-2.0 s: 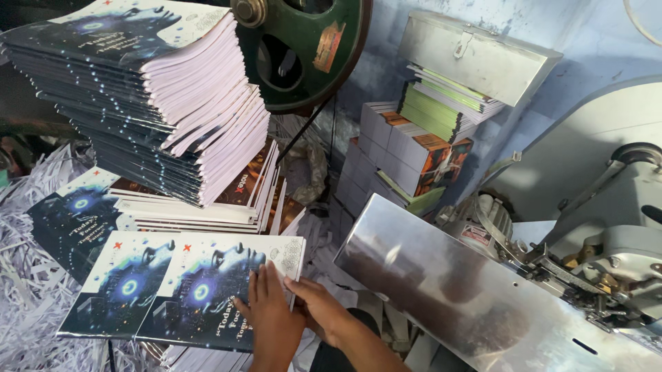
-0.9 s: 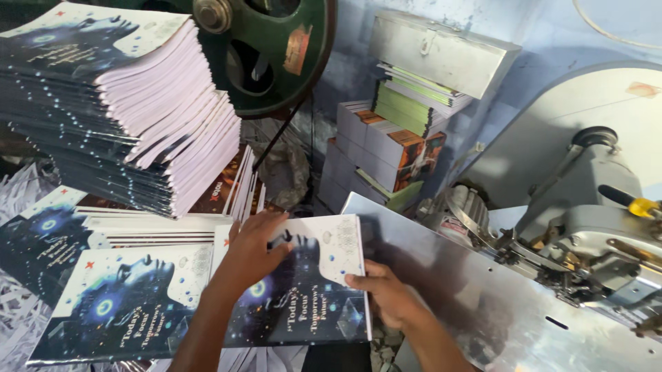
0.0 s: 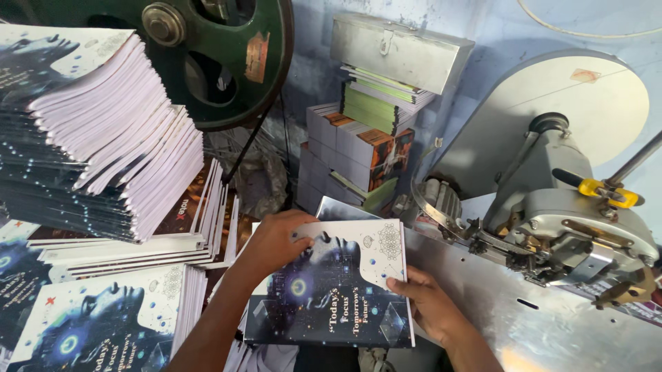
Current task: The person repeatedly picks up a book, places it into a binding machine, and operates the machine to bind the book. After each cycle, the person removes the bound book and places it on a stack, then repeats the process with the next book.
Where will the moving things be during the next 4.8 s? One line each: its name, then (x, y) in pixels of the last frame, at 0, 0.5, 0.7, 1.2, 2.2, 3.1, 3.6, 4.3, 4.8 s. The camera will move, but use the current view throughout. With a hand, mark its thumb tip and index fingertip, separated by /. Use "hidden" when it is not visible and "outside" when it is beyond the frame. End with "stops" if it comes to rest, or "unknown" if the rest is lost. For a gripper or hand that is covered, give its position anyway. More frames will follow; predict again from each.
blue and white notebook with futuristic face cover: (331, 283) (343, 282) (348, 284) (355, 274) (316, 251) (308, 223) (308, 225) (319, 236) (331, 241)
left hand: (312, 243)/(316, 222) (327, 239)/(330, 219) (321, 249)/(316, 236) (287, 237)/(291, 238) (261, 278)/(264, 259) (202, 249)/(240, 229) (239, 223)/(239, 218) (274, 199)/(275, 193) (295, 200)/(287, 196)
right hand: (391, 281)/(380, 270) (405, 283)/(395, 271) (409, 287)/(399, 274) (417, 282)/(406, 268) (406, 302)/(390, 279) (385, 277)/(375, 265) (375, 261)/(367, 252) (382, 234)/(378, 230) (394, 229)/(396, 247)

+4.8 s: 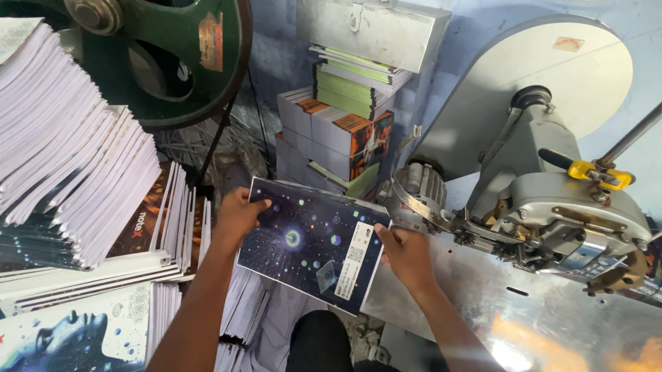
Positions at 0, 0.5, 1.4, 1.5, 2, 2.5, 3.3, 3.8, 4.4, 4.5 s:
blue and white notebook with futuristic face cover: (311, 245) (324, 251) (356, 264) (362, 265) (381, 273) (405, 281) (445, 294) (463, 298) (478, 305) (480, 304)
left hand: (269, 202)/(260, 198) (283, 206)/(265, 195) (316, 218)/(307, 196) (320, 220)/(311, 197) (342, 227)/(333, 202) (365, 233)/(355, 209) (399, 244)/(389, 218) (415, 249)/(405, 224) (429, 255)/(419, 228) (431, 255)/(421, 228)
right hand: (378, 228)/(381, 246) (384, 235)/(389, 252) (425, 249)/(428, 260) (430, 250)/(433, 260) (456, 258)/(458, 266) (484, 266)/(484, 273) (524, 276)/(522, 286) (545, 281)/(544, 289) (561, 298)/(581, 273) (562, 301)/(573, 269)

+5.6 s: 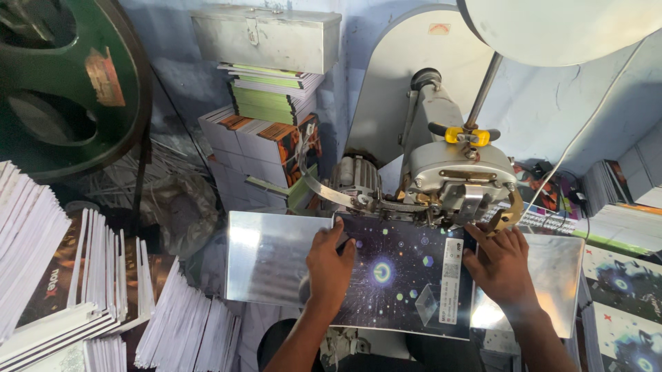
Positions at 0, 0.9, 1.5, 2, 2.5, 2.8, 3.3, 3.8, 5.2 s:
blue and white notebook with futuristic face cover: (401, 275) (439, 280) (447, 281) (449, 280) (453, 280) (466, 280) (483, 284) (493, 285) (501, 284)
left hand: (352, 241)/(339, 219) (384, 248)/(376, 224) (384, 247)/(385, 225) (386, 247)/(387, 225) (387, 250)/(389, 229) (402, 254)/(402, 233) (417, 256)/(419, 235) (428, 258)/(429, 235) (438, 268)/(437, 233)
right hand: (466, 255)/(469, 224) (455, 249)/(461, 227) (462, 249)/(469, 225) (463, 250)/(472, 226) (468, 248)/(474, 223) (461, 244)/(467, 226) (457, 241)/(459, 230) (465, 241)/(465, 228) (500, 261)/(499, 233)

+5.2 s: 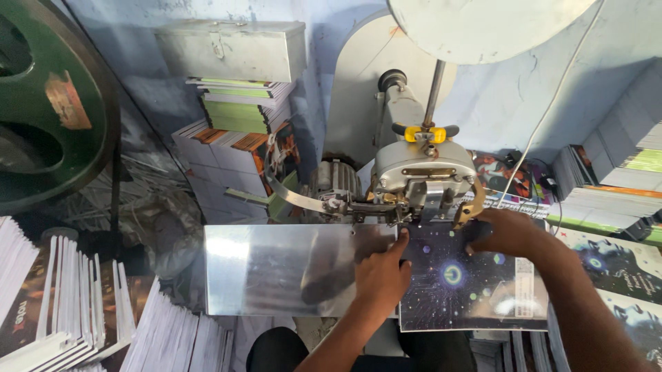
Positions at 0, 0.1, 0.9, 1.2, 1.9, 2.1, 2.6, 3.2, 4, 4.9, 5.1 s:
blue and white notebook with futuristic face cover: (472, 274) (476, 275) (504, 269) (526, 267) (592, 247) (603, 222) (585, 200) (592, 192) (576, 202) (589, 217) (589, 218)
left hand: (409, 263)/(407, 230) (411, 268)/(409, 231) (455, 281)/(437, 232) (485, 285)/(470, 256) (571, 266)/(549, 245) (592, 255)/(553, 222) (608, 227)/(598, 208) (535, 202)/(539, 205) (508, 198)/(512, 202) (549, 223)/(540, 203) (551, 219)/(544, 203)
right hand: (471, 251)/(470, 225) (483, 256)/(474, 218) (510, 241)/(505, 216) (536, 241)/(537, 220) (622, 243)/(637, 239) (643, 234)/outside (601, 235)/(609, 210) (554, 262)/(566, 231) (595, 283)/(600, 263) (607, 307)/(618, 282) (603, 306)/(607, 286)

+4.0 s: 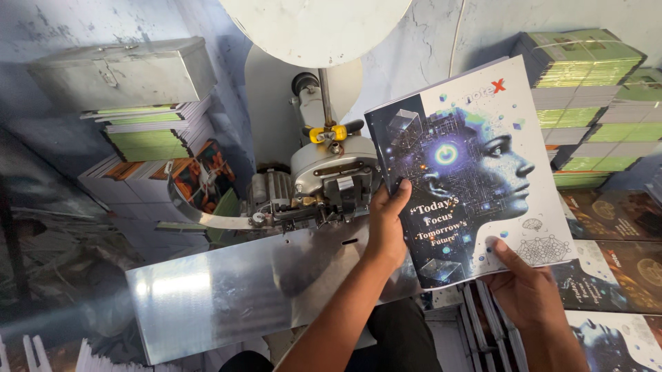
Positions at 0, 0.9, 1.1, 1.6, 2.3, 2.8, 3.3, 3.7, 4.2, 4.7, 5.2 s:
blue and white notebook with futuristic face cover: (470, 174) (484, 186) (484, 186) (497, 195) (561, 209) (508, 226) (482, 223) hidden hidden hidden hidden
left hand: (407, 182)/(412, 184) (443, 200)/(435, 181) (444, 196)/(439, 181) (438, 183)/(440, 179) (423, 219)/(405, 203) (424, 218)/(404, 200) (424, 219)/(405, 200) (422, 219)/(404, 198) (420, 240)/(401, 210) (369, 260)/(351, 227) (298, 274)/(284, 245)
right hand: (500, 246)/(503, 226) (515, 265)/(522, 240) (513, 264)/(516, 245) (523, 256)/(532, 236) (581, 265)/(591, 256) (520, 259)/(527, 254) (492, 243)/(493, 255) (518, 200)/(545, 210) (435, 209)/(443, 183) (385, 244)/(392, 211) (346, 261)/(353, 227)

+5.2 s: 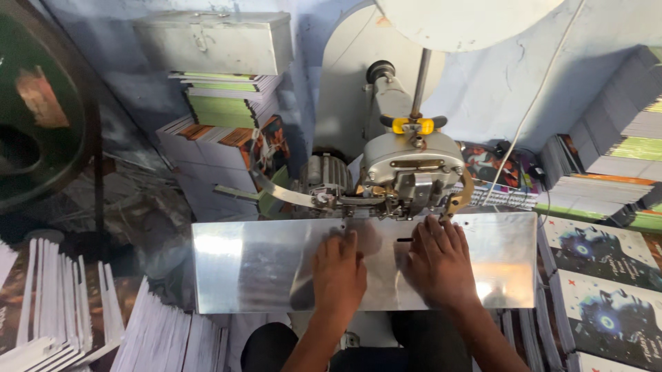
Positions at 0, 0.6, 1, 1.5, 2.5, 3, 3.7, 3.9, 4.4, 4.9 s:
left hand: (362, 261)/(352, 231) (309, 259)/(295, 234) (287, 260)/(273, 236) (249, 266)/(245, 243) outside outside outside outside outside outside
right hand: (411, 257)/(423, 225) (354, 263)/(349, 244) (330, 259)/(314, 240) (282, 247)/(268, 221) (269, 247)/(262, 222) (266, 248)/(258, 223) (194, 307)/(190, 279) (158, 339)/(160, 311) (134, 366)/(147, 369) outside/(135, 365)

